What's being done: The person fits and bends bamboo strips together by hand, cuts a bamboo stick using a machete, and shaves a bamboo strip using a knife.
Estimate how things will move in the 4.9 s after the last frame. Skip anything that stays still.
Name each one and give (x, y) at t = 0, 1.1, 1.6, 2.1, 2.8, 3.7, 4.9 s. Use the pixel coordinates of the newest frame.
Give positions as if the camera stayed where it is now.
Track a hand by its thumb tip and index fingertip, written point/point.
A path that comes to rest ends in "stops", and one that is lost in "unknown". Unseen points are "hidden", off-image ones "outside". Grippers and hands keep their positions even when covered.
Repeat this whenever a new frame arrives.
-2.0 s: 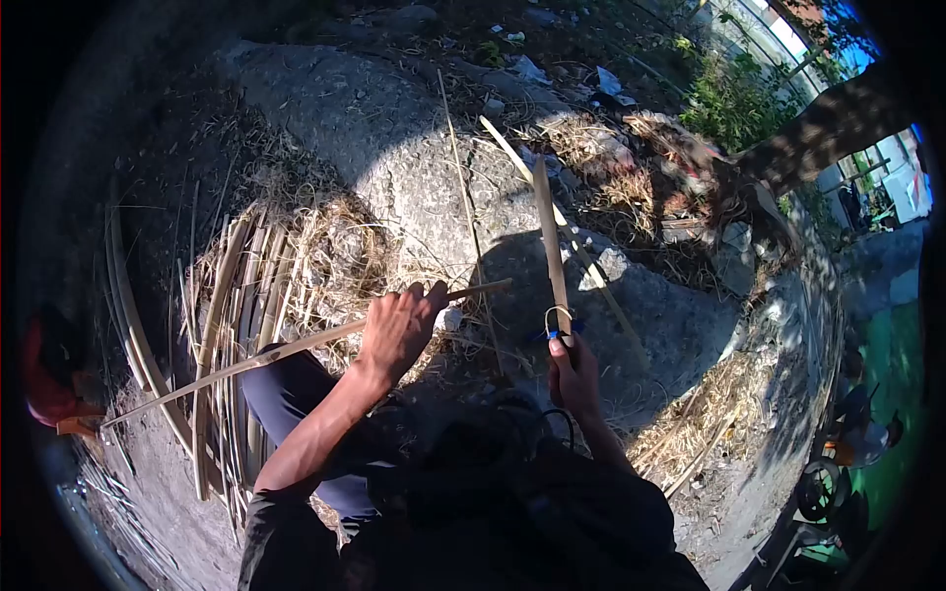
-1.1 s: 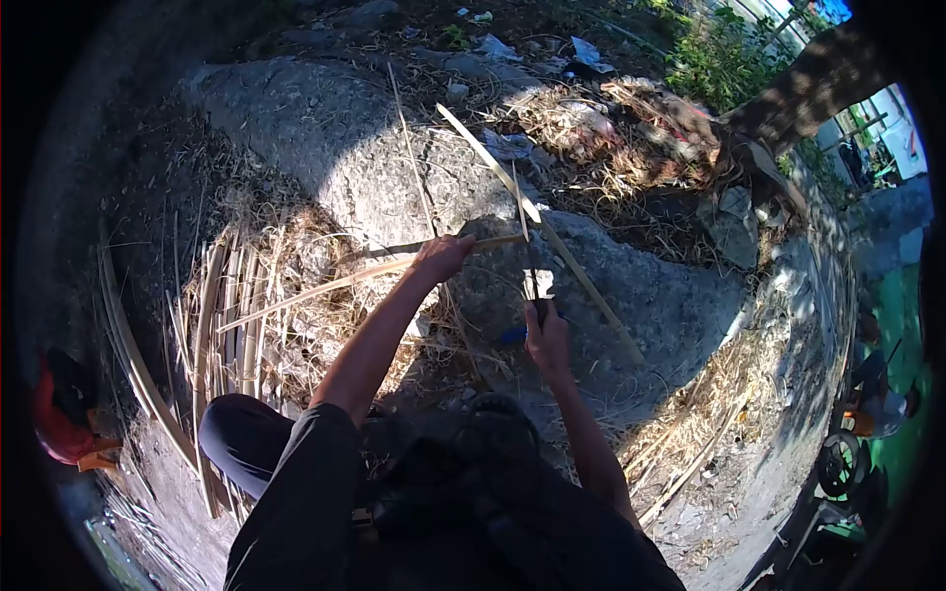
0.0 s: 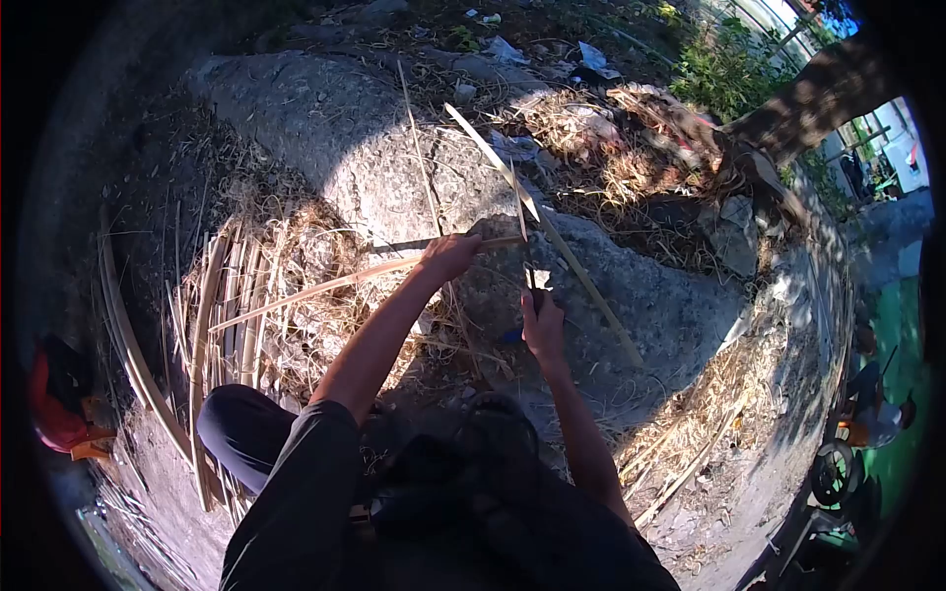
long flat bamboo strip: (370, 273) (385, 262) (381, 269) (389, 280) (384, 274) (377, 280) (360, 284)
machete with dark handle: (526, 245) (544, 239) (537, 243) (537, 243) (541, 241) (518, 243) (513, 248)
left hand: (474, 248)/(477, 248) (476, 242)/(487, 229) (477, 241)/(472, 248) (480, 246)/(475, 248) (477, 248)/(476, 243) (472, 246)/(467, 241) (436, 257)/(421, 262)
right hand: (526, 291)/(529, 303) (540, 291)/(542, 299) (537, 279)/(540, 291) (535, 292)/(541, 302) (539, 291)/(541, 305) (516, 275)/(524, 284) (512, 283)/(517, 295)

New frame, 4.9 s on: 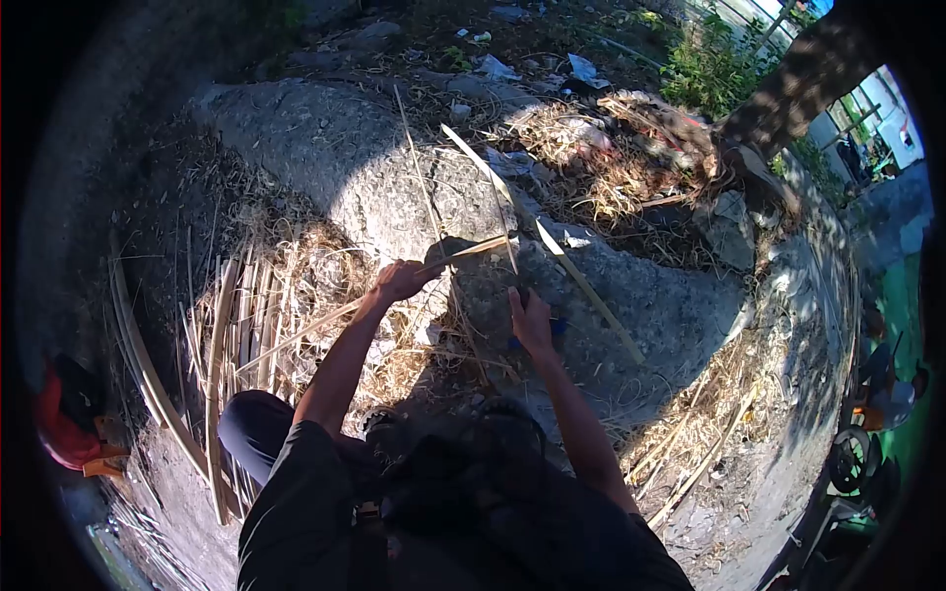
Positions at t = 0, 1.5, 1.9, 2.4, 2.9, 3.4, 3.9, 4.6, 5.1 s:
long flat bamboo strip: (370, 298) (367, 293) (366, 289) (365, 285) (376, 294) (377, 276) (380, 258) (372, 238) (375, 246)
machete with dark handle: (511, 257) (521, 236) (512, 241) (511, 242) (513, 246) (523, 222) (532, 199) (518, 181) (525, 185)
left hand: (439, 270)/(426, 276) (436, 267)/(428, 272) (437, 265)/(420, 276) (436, 265)/(422, 272) (435, 271)/(433, 269) (438, 253)/(430, 259) (435, 230)/(423, 241) (430, 215)/(424, 225) (439, 213)/(426, 228)
right hand: (512, 290)/(517, 302) (527, 275)/(524, 294) (520, 279)/(518, 296) (519, 280)/(520, 300) (517, 286)/(522, 296) (524, 267)/(529, 285) (531, 255)/(538, 257) (521, 223)/(527, 239) (530, 222)/(538, 240)

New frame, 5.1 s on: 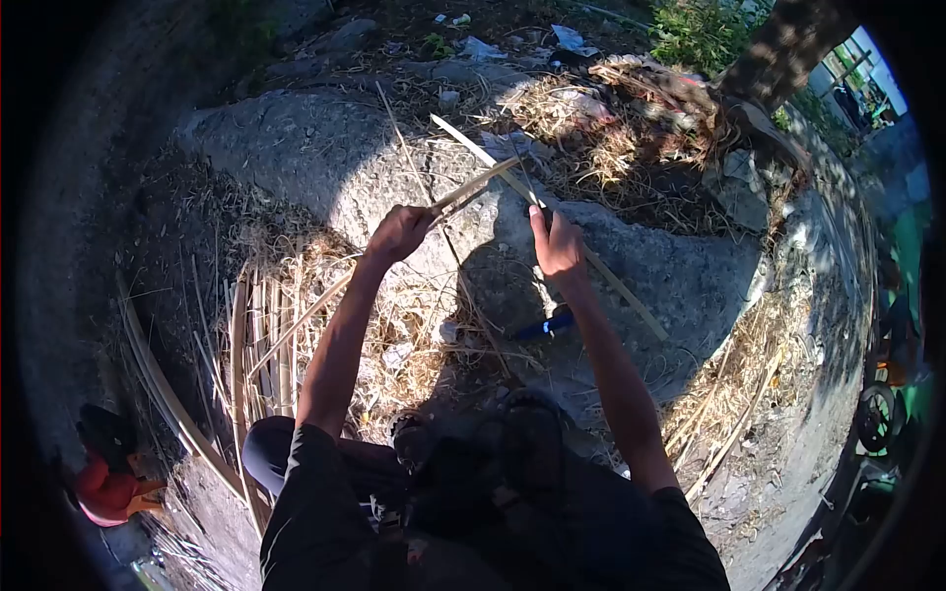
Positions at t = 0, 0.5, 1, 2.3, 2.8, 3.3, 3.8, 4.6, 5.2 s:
long flat bamboo strip: (375, 254) (366, 265) (363, 277) (375, 268) (374, 277) (378, 284) (385, 289) (373, 259) (365, 268)
machete with dark handle: (523, 170) (520, 199) (514, 216) (520, 189) (517, 204) (517, 212) (517, 215) (521, 192) (517, 218)
left hand: (437, 211)/(426, 227) (436, 224)/(419, 242) (436, 241)/(426, 249) (440, 221)/(432, 230) (441, 236)/(430, 246) (444, 244)/(435, 253) (444, 248)/(435, 255) (436, 220)/(423, 235) (434, 233)/(421, 241)
right hand: (534, 209)/(545, 226) (520, 234)/(536, 237) (521, 247)/(530, 262) (526, 226)/(538, 231) (522, 234)/(533, 242) (525, 236)/(536, 252) (520, 243)/(531, 253) (522, 232)/(535, 231) (521, 250)/(532, 257)

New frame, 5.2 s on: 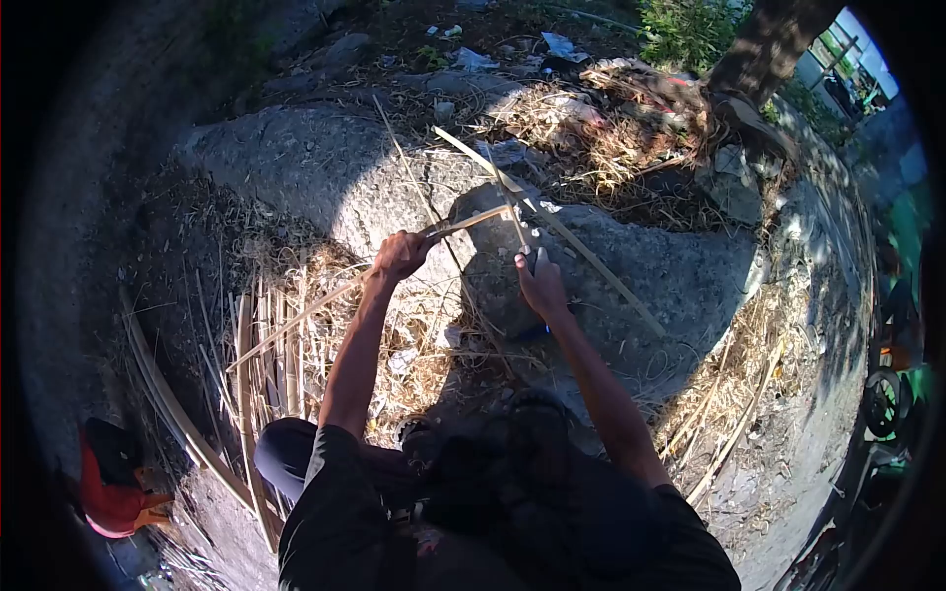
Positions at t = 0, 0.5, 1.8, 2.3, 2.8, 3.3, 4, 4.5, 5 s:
long flat bamboo strip: (370, 275) (379, 266) (377, 242) (367, 251) (371, 259) (369, 251) (361, 250) (364, 173) (402, 219)
machete with dark handle: (514, 222) (511, 217) (512, 202) (506, 211) (511, 215) (511, 213) (512, 215) (581, 180) (596, 208)
left hand: (435, 240)/(422, 248) (433, 239)/(428, 239) (425, 217)/(422, 217) (427, 222)/(424, 215) (431, 229)/(427, 227) (430, 223)/(425, 223) (439, 229)/(424, 225) (487, 168)/(477, 151) (499, 207)/(490, 197)
right hand: (519, 252)/(530, 259) (513, 256)/(531, 253) (510, 241)/(526, 239) (508, 252)/(527, 247) (512, 255)/(530, 248) (514, 250)/(530, 251) (519, 257)/(536, 253) (585, 234)/(594, 239) (592, 259)/(600, 258)

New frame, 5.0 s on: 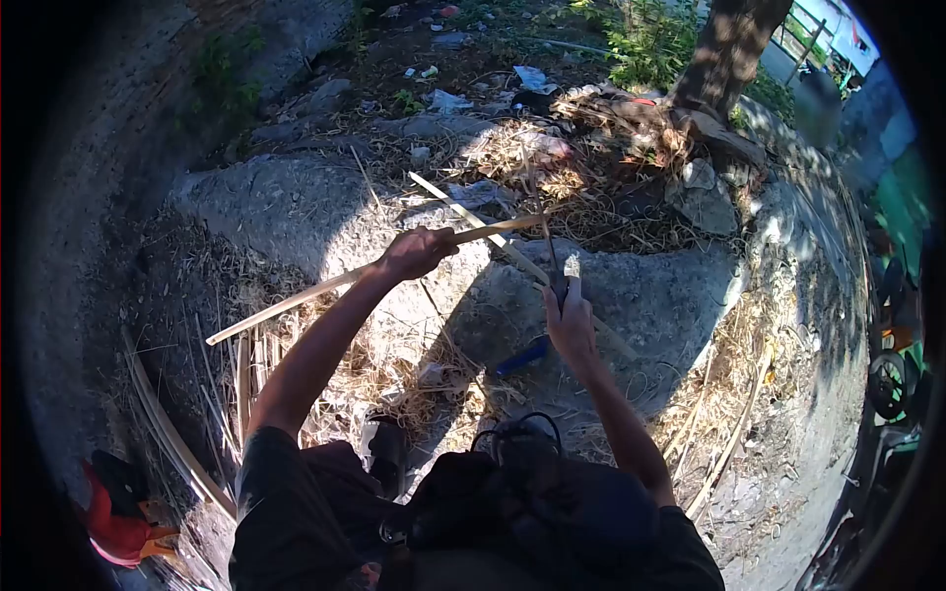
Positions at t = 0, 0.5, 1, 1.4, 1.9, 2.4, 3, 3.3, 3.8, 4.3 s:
long flat bamboo strip: (372, 269) (355, 263) (347, 261) (358, 283) (369, 279) (370, 277) (373, 305) (370, 276) (373, 294) (370, 309)
machete with dark handle: (550, 244) (517, 266) (498, 276) (497, 262) (506, 263) (508, 262) (503, 284) (506, 262) (500, 271) (506, 284)
left hand: (459, 252)/(452, 243) (437, 268)/(436, 263) (419, 258)/(417, 257) (422, 269)/(420, 265) (426, 268)/(423, 266) (422, 262)/(420, 263) (431, 290)/(427, 291) (421, 264)/(418, 259) (423, 283)/(424, 281) (435, 289)/(434, 295)
right hand: (548, 293)/(558, 291) (511, 317)/(520, 323) (486, 320)/(498, 324) (495, 310)/(508, 313) (498, 308)/(510, 308) (496, 309)/(510, 307) (500, 323)/(512, 324) (493, 305)/(508, 303) (495, 316)/(507, 318) (502, 329)/(514, 328)

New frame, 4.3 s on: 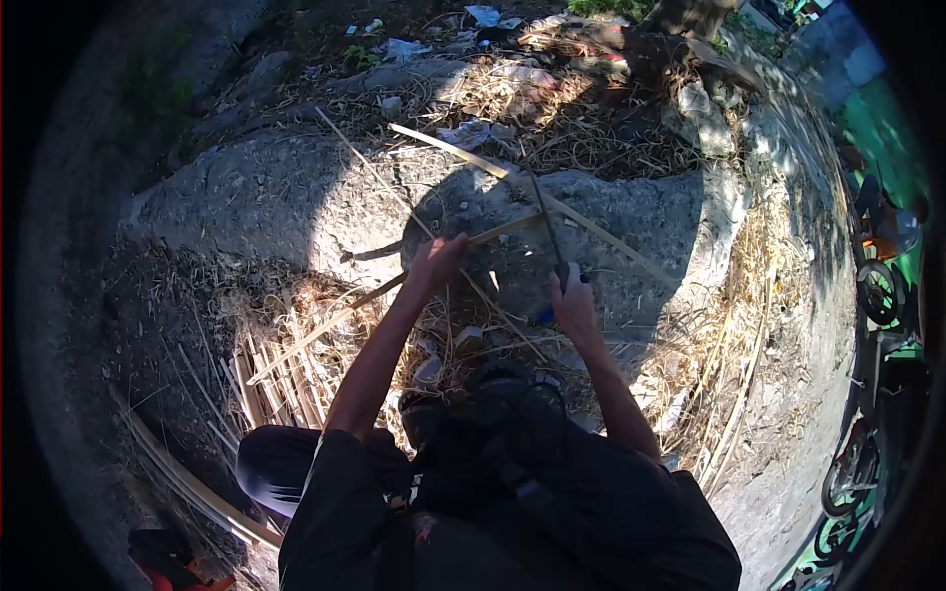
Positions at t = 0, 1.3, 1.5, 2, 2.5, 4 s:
machete with dark handle: (548, 225) (543, 198) (538, 212) (544, 198) (546, 196) (543, 220)
left hand: (465, 245)/(462, 252) (455, 246)/(453, 246) (459, 246)/(455, 240) (452, 234)/(451, 233) (448, 235)/(448, 226) (461, 252)/(461, 243)
right hand: (554, 275)/(565, 271) (547, 261)/(557, 256) (548, 268)/(558, 268) (545, 255)/(555, 255) (549, 253)/(560, 249) (544, 270)/(556, 266)

